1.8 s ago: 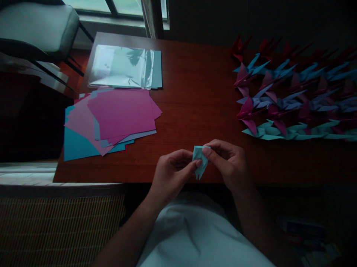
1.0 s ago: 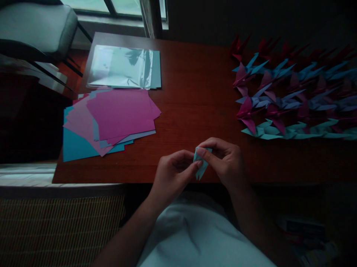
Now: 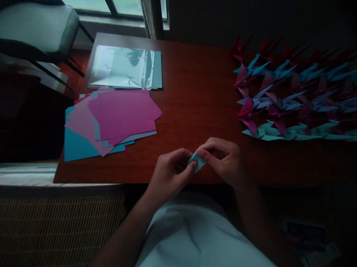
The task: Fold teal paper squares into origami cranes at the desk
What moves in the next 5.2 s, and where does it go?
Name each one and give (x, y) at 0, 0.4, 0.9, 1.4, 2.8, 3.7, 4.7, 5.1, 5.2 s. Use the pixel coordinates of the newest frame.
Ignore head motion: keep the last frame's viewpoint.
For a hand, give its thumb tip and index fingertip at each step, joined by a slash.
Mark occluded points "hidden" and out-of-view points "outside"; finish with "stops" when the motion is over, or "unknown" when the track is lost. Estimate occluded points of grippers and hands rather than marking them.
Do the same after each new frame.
light teal origami crane: (197, 161) (194, 152) (189, 153) (188, 151) (198, 150) (193, 148) (200, 159) (198, 155) (197, 155)
left hand: (201, 165)/(197, 166) (197, 157)/(191, 155) (192, 156)/(186, 155) (192, 154)/(188, 151) (202, 165)/(197, 158) (195, 156)/(195, 153) (206, 168)/(202, 166) (203, 162)/(197, 165) (202, 161)/(197, 164)
right hand: (197, 152)/(198, 157) (201, 145)/(199, 144) (200, 160)/(194, 147) (202, 157)/(195, 152) (199, 158)/(203, 156) (196, 160)/(196, 156) (205, 158)/(205, 161) (203, 153)/(202, 157) (200, 156)/(201, 156)

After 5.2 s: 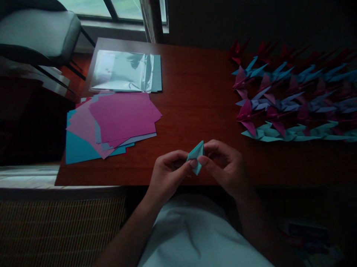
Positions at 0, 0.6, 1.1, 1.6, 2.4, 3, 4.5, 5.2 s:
light teal origami crane: (196, 157) (194, 162) (193, 166) (189, 160) (193, 156) (195, 154) (201, 163) (197, 154)
left hand: (201, 163)/(197, 166) (197, 158)/(195, 160) (196, 154)/(192, 161) (191, 152)/(188, 157) (193, 153)/(190, 164) (197, 155)/(193, 164) (205, 172)/(206, 183) (196, 165)/(196, 172)
right hand: (199, 158)/(200, 158) (197, 158)/(197, 160) (194, 161)/(194, 163) (191, 164)/(192, 166) (197, 157)/(196, 163) (196, 153)/(197, 160) (199, 153)/(200, 162) (198, 156)/(196, 148)

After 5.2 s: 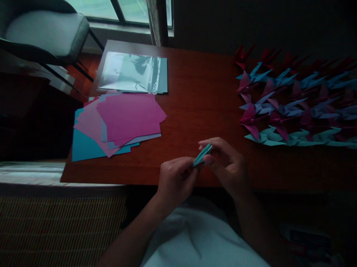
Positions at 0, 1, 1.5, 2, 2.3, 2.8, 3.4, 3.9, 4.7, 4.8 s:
light teal origami crane: (202, 155) (207, 153) (197, 154) (197, 154) (201, 150) (196, 154) (198, 155) (198, 168) (201, 176) (203, 179)
left hand: (200, 165)/(200, 172) (204, 167)/(202, 159) (194, 159)/(196, 153) (189, 156)/(187, 154) (192, 159)/(189, 156) (194, 159)/(197, 158) (194, 159)/(195, 159) (194, 170)/(195, 177) (197, 179)/(192, 186) (201, 181)/(197, 189)
right hand: (203, 156)/(201, 149) (212, 154)/(204, 146) (204, 158)/(195, 148) (209, 158)/(204, 148) (211, 155)/(211, 147) (207, 159)/(202, 158) (203, 157)/(198, 158) (206, 167)/(205, 174) (212, 168)/(214, 176) (206, 171)/(209, 178)

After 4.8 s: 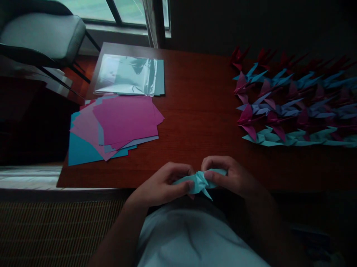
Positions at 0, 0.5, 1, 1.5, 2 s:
light teal origami crane: (200, 182) (200, 177) (202, 168) (206, 184) (209, 196)
left hand: (198, 184)/(194, 192) (197, 176)/(196, 182) (195, 169)/(193, 176) (188, 183)/(186, 191) (184, 206)/(184, 211)
right hand: (203, 174)/(207, 180) (205, 172)/(204, 177) (214, 159)/(211, 171) (227, 174)/(222, 185) (237, 186)/(229, 197)

